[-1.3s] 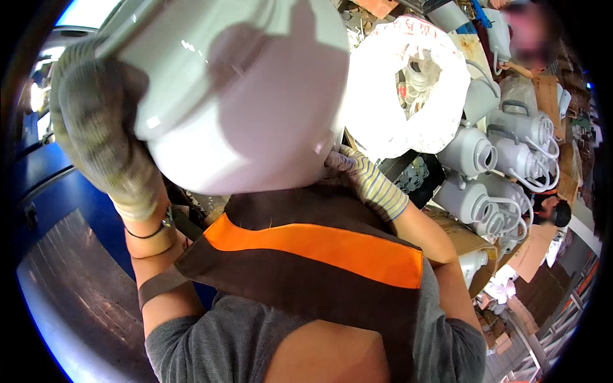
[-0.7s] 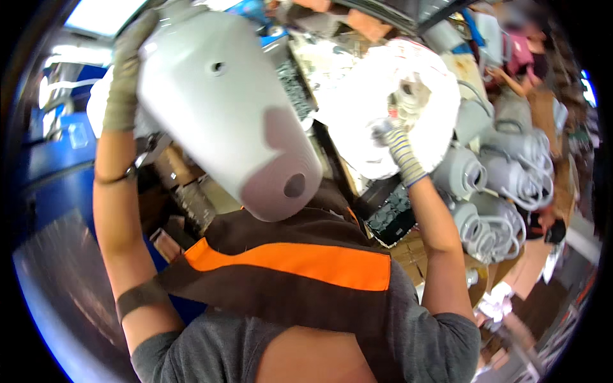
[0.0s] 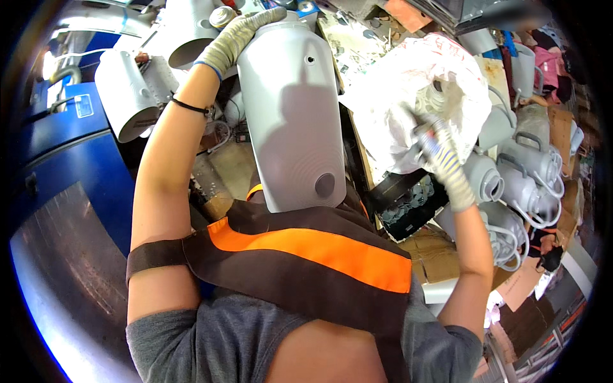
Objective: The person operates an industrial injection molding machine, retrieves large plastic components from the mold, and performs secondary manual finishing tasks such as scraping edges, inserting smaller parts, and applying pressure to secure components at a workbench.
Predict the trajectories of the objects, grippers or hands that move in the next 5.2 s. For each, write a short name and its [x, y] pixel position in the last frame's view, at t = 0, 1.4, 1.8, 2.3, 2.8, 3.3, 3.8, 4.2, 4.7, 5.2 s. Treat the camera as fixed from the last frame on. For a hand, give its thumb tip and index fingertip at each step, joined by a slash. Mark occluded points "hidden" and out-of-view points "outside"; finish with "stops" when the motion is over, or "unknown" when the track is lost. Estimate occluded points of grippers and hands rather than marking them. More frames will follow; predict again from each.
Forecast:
gray plastic flask shell: [292, 117] [290, 114] [291, 111] [289, 107] [280, 108] [268, 124] [250, 118] [175, 77] [114, 72] [134, 93]
gray plastic flask shell: [127, 96] [127, 96] [127, 96] [127, 96] [127, 96] [127, 96] [127, 96] [127, 96] [78, 172] [152, 207]
red-handled trimming knife: [417, 121] [359, 198] [345, 202] [327, 188] [439, 126] [418, 123] [418, 123] hidden hidden hidden
dark gray plastic disc: [325, 185] [322, 173] [323, 166] [314, 162] [314, 162] [307, 172] [316, 131] hidden hidden hidden
left hand: [283, 10]/[288, 20] [263, 6]/[269, 13] [267, 6]/[275, 15] [281, 9]/[277, 13] [233, 12]/[248, 17] [214, 32]/[234, 35] [190, 36]/[200, 42] [134, 121]/[146, 118] [98, 201]/[98, 193] [148, 218]/[157, 211]
right hand: [419, 132]/[415, 122] [381, 206]/[372, 183] [369, 217]/[353, 197] [345, 194]/[333, 179] [389, 159]/[404, 120] [307, 183]/[334, 137] [334, 197]/[333, 135] [265, 94]/[263, 79] [158, 73]/[158, 60] [185, 97]/[179, 78]

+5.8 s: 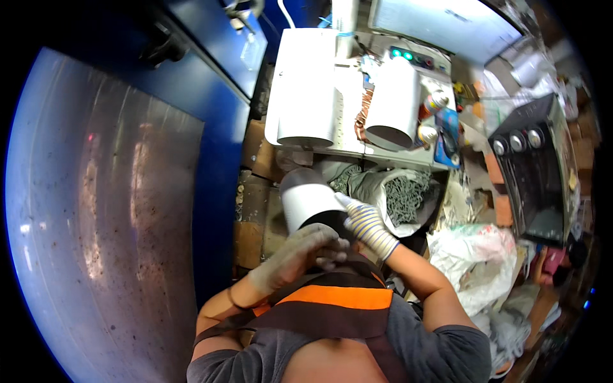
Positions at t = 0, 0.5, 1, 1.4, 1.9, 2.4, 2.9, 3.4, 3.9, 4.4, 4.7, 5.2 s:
gray plastic flask shell: [311, 206] [484, 349] outside hidden hidden hidden hidden hidden hidden outside stops
gray plastic flask shell: hidden hidden hidden hidden [44, 279] [45, 256] [72, 278] [169, 172] [341, 217] [435, 241] [433, 276] [446, 271]
blue sliding machine door with steel panel: [134, 172] [134, 172] [170, 193] [138, 366] outside outside outside [118, 290] [76, 152] [183, 151] stops
right hand: [345, 216]/[340, 195] [458, 379]/[468, 380] outside [276, 209]/[277, 207] [52, 248]/[54, 247] [34, 206]/[34, 205] [43, 196]/[48, 200] [260, 121]/[276, 109] [362, 208]/[378, 206] [388, 253]/[395, 243] [458, 264]/[458, 265] [466, 286]/[465, 281]

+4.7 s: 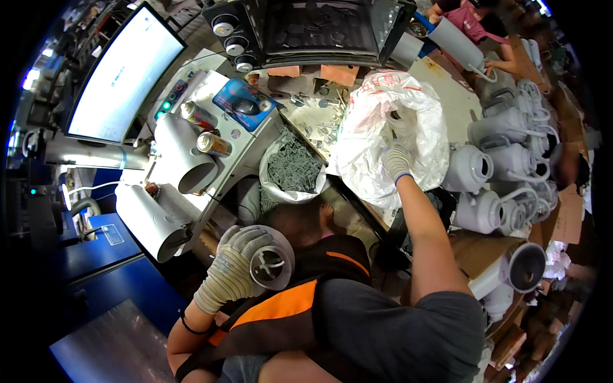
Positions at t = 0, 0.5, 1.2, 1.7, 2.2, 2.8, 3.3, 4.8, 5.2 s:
gray plastic flask shell: [261, 257] [281, 231] [255, 205] [277, 139] [279, 118] [404, 155] [398, 146] [226, 175] [276, 166]
red-handled trimming knife: [393, 142] [342, 189] [346, 228] [312, 201] [377, 167] hidden hidden hidden [385, 145]
left hand: [270, 281]/[269, 242] [309, 240]/[319, 206] [323, 232]/[323, 198] [308, 178]/[306, 160] [276, 141]/[267, 120] [383, 185]/[402, 143] [388, 167]/[392, 155] [148, 157]/[159, 144] [217, 98]/[231, 96]
right hand: [380, 152]/[383, 151] [364, 188]/[363, 181] [357, 228]/[363, 235] [310, 194]/[313, 209] [377, 155]/[373, 163] [418, 124]/[413, 126] [399, 141]/[401, 130] [299, 102]/[293, 100] [337, 197]/[332, 195]

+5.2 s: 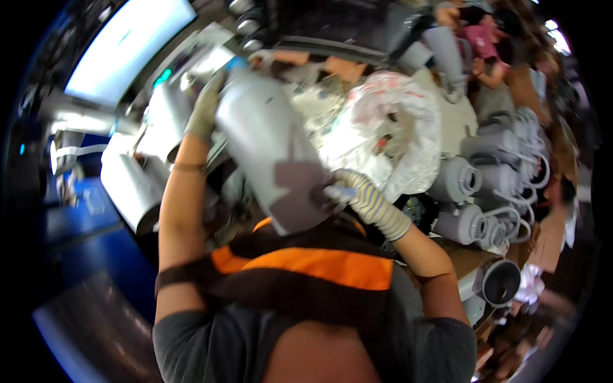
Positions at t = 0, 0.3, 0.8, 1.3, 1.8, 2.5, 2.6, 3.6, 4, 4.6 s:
gray plastic flask shell: [273, 148] [278, 153] [275, 158] [273, 162] [251, 173] [262, 176] [261, 176] [261, 174] [253, 176] [251, 171]
dark gray plastic disc: [328, 191] [328, 190] [323, 197] [322, 198] [318, 210] [326, 214] [325, 214] [316, 212] [320, 210] [311, 215]
left hand: [223, 72]/[236, 73] [223, 73]/[240, 78] [218, 83]/[228, 88] [209, 95]/[220, 97] [175, 113]/[191, 108] [187, 114]/[200, 110] [186, 114]/[200, 110] [182, 118]/[200, 113] [172, 125]/[192, 117] [172, 119]/[192, 113]
right hand: [329, 187]/[323, 186] [337, 184]/[333, 182] [330, 197]/[332, 190] [322, 210]/[324, 190] [323, 201]/[312, 194] [328, 211]/[329, 204] [328, 210]/[329, 204] [323, 222]/[315, 203] [321, 204]/[324, 187] [315, 208]/[307, 195]

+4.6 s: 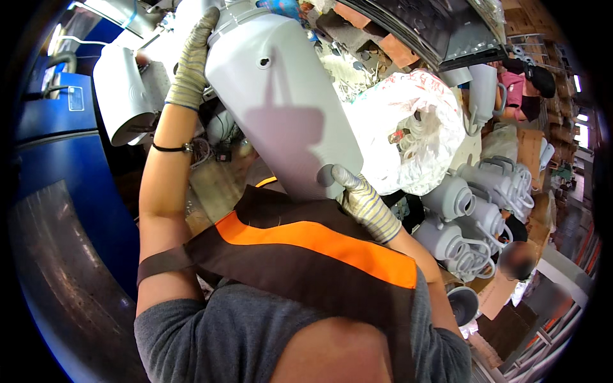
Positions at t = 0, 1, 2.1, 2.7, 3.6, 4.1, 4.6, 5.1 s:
gray plastic flask shell: [282, 103] [258, 132] [288, 129] [290, 126] [286, 125] [255, 130] [240, 118] [241, 118]
red-handled trimming knife: [396, 136] [412, 133] [343, 191] [412, 143] hidden hidden hidden hidden
dark gray plastic disc: [326, 175] [302, 180] [324, 173] [332, 161] [338, 164] [316, 147] [303, 142] [291, 173]
left hand: [214, 14]/[237, 19] [246, 28]/[242, 41] [276, 29]/[266, 37] [267, 30]/[262, 39] [263, 31]/[256, 37] [202, 47]/[207, 57] [162, 42]/[175, 44] [168, 33]/[184, 32]
right hand: [336, 170]/[326, 153] [405, 140]/[409, 128] [367, 206]/[357, 190] [373, 195]/[366, 163] [347, 191]/[342, 166] [323, 176]/[324, 161] [334, 164]/[316, 155] [386, 140]/[376, 142]

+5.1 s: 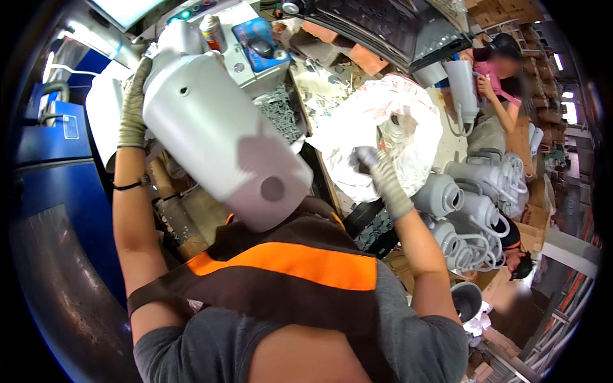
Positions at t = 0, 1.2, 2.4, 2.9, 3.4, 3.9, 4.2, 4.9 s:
gray plastic flask shell: [103, 117] [103, 117] [103, 117] [103, 117] [103, 117] [71, 159] [111, 232] [142, 222]
gray plastic flask shell: [222, 139] [268, 145] [259, 149] [255, 150] [202, 103] [133, 71] [128, 118] [128, 116]
red-handled trimming knife: hidden [312, 201] [389, 136] [374, 147] hidden hidden hidden hidden
dark gray plastic disc: [272, 189] [295, 185] [297, 176] [284, 183] hidden hidden hidden hidden
left hand: [152, 62]/[167, 61] [245, 64]/[259, 60] [223, 69]/[224, 71] [222, 81]/[228, 81] [129, 131]/[139, 127] [74, 189]/[77, 176] [123, 262]/[130, 249] [145, 230]/[150, 229]
right hand: [362, 149]/[354, 152] [334, 215]/[319, 199] [359, 180]/[354, 155] [302, 199]/[290, 192] [268, 109]/[271, 93] [162, 80]/[173, 73] [161, 122]/[163, 107] [165, 129]/[164, 117]

